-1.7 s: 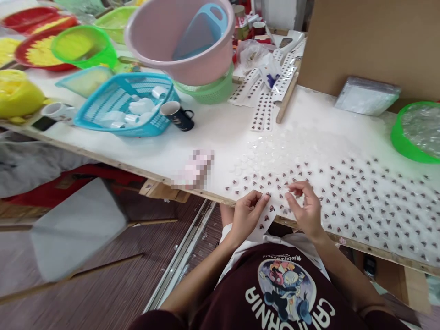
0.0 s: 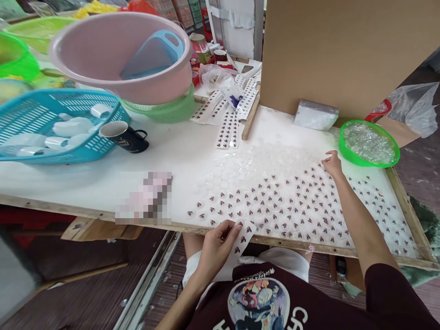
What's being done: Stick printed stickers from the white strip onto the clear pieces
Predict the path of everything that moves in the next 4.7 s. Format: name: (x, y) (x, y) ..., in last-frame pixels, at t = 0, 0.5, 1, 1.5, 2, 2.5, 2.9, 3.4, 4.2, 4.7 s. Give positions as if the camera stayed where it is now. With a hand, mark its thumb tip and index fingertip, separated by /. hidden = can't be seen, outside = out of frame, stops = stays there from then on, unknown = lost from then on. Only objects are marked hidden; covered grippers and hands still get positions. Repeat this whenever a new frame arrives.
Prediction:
white sticker strip: (242, 241) (243, 241) (242, 240) (236, 244) (236, 250) (235, 252) (245, 253) (241, 253) stops
small printed sticker: hidden hidden hidden hidden hidden hidden (243, 216) (302, 169) (299, 173) (288, 173)
left hand: (241, 226)/(237, 237) (242, 226)/(237, 238) (241, 226)/(237, 238) (237, 219)/(232, 233) (235, 218)/(233, 228) (235, 218)/(232, 230) (244, 222)/(240, 233) (242, 225)/(238, 237) stops
right hand: (322, 162)/(326, 154) (321, 162)/(323, 156) (315, 159)/(315, 160) (307, 157)/(306, 159) (244, 219)/(250, 225) (249, 213)/(249, 215) (244, 214)/(248, 199) (302, 167)/(310, 159) (300, 170)/(302, 160) (288, 172)/(288, 174)

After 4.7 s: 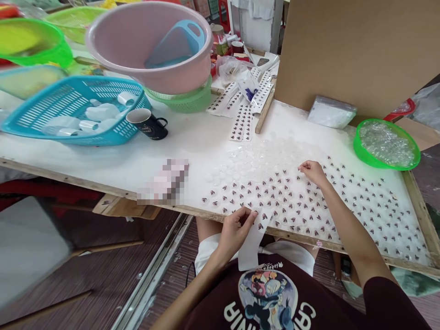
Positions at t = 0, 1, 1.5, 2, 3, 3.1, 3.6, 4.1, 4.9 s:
white sticker strip: (252, 239) (249, 237) (250, 233) (251, 240) (252, 230) stops
small printed sticker: hidden hidden hidden (262, 203) (303, 166) (304, 166) (302, 168) hidden hidden
left hand: (256, 213)/(251, 225) (252, 208)/(246, 221) (253, 204)/(252, 207) (252, 202)/(249, 213) (252, 210)/(247, 223) (252, 211)/(246, 223) (253, 210)/(248, 222) (253, 211)/(246, 224) (249, 204)/(244, 218)
right hand: (299, 168)/(299, 169) (286, 172)/(288, 177) (258, 205)/(263, 209) (265, 200)/(266, 202) (305, 162)/(313, 157) (304, 163)/(312, 158) (303, 168)/(305, 159) (308, 158)/(308, 160) (298, 165)/(297, 168)

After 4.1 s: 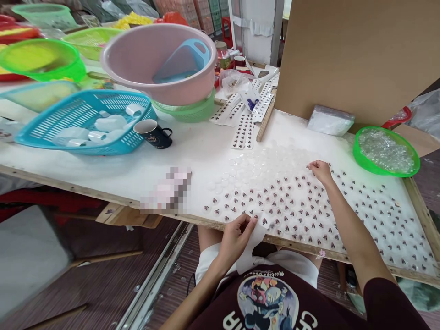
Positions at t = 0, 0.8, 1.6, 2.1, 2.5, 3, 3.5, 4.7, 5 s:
small printed sticker: hidden hidden hidden (267, 208) (269, 205) (320, 165) (319, 169) hidden hidden
left hand: (255, 219)/(249, 232) (252, 213)/(247, 226) (253, 213)/(250, 222) (253, 212)/(250, 224) (257, 217)/(253, 229) (249, 218)/(246, 229) (251, 216)/(247, 229) (251, 215)/(247, 228) (248, 213)/(244, 227)
right hand: (309, 165)/(309, 167) (300, 173)/(299, 175) (263, 214)/(264, 218) (269, 208)/(268, 208) (272, 202)/(275, 191) (321, 163)/(328, 157) (319, 168)/(322, 160) (311, 168)/(313, 167) (306, 166)/(304, 168)

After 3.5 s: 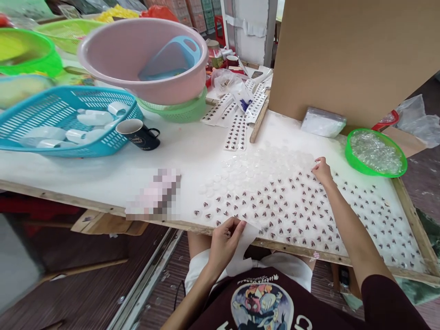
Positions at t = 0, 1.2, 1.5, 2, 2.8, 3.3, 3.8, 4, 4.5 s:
white sticker strip: (243, 246) (242, 247) (240, 250) (237, 250) outside (372, 236) (235, 215) (179, 173) outside
left hand: (244, 222)/(240, 235) (243, 220)/(239, 234) (240, 219)/(236, 233) (233, 218)/(235, 223) (261, 213)/(260, 214) (298, 240)/(303, 209) (220, 231)/(225, 220) (145, 168)/(150, 173) (12, 116)/outside
right hand: (313, 171)/(315, 162) (305, 171)/(306, 169) (300, 168)/(298, 171) (239, 227)/(243, 229) outside (356, 246)/(355, 248) (225, 230)/(222, 220) (221, 225)/(220, 208) (250, 217)/(251, 214)

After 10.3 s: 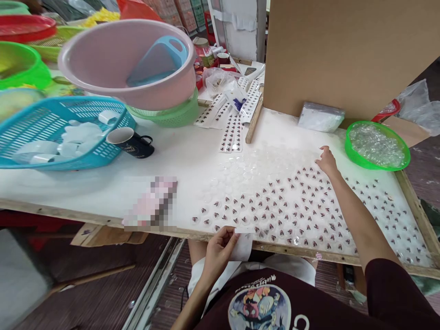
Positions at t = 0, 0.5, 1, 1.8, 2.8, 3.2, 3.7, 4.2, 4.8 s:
right hand: (316, 161)/(319, 150) (318, 154)/(318, 154) (317, 156)/(315, 157) (313, 156)/(315, 156) (315, 160)/(316, 159) (316, 160)/(316, 158) (316, 154)/(317, 156) (315, 157)/(317, 159) (317, 154)/(317, 154)

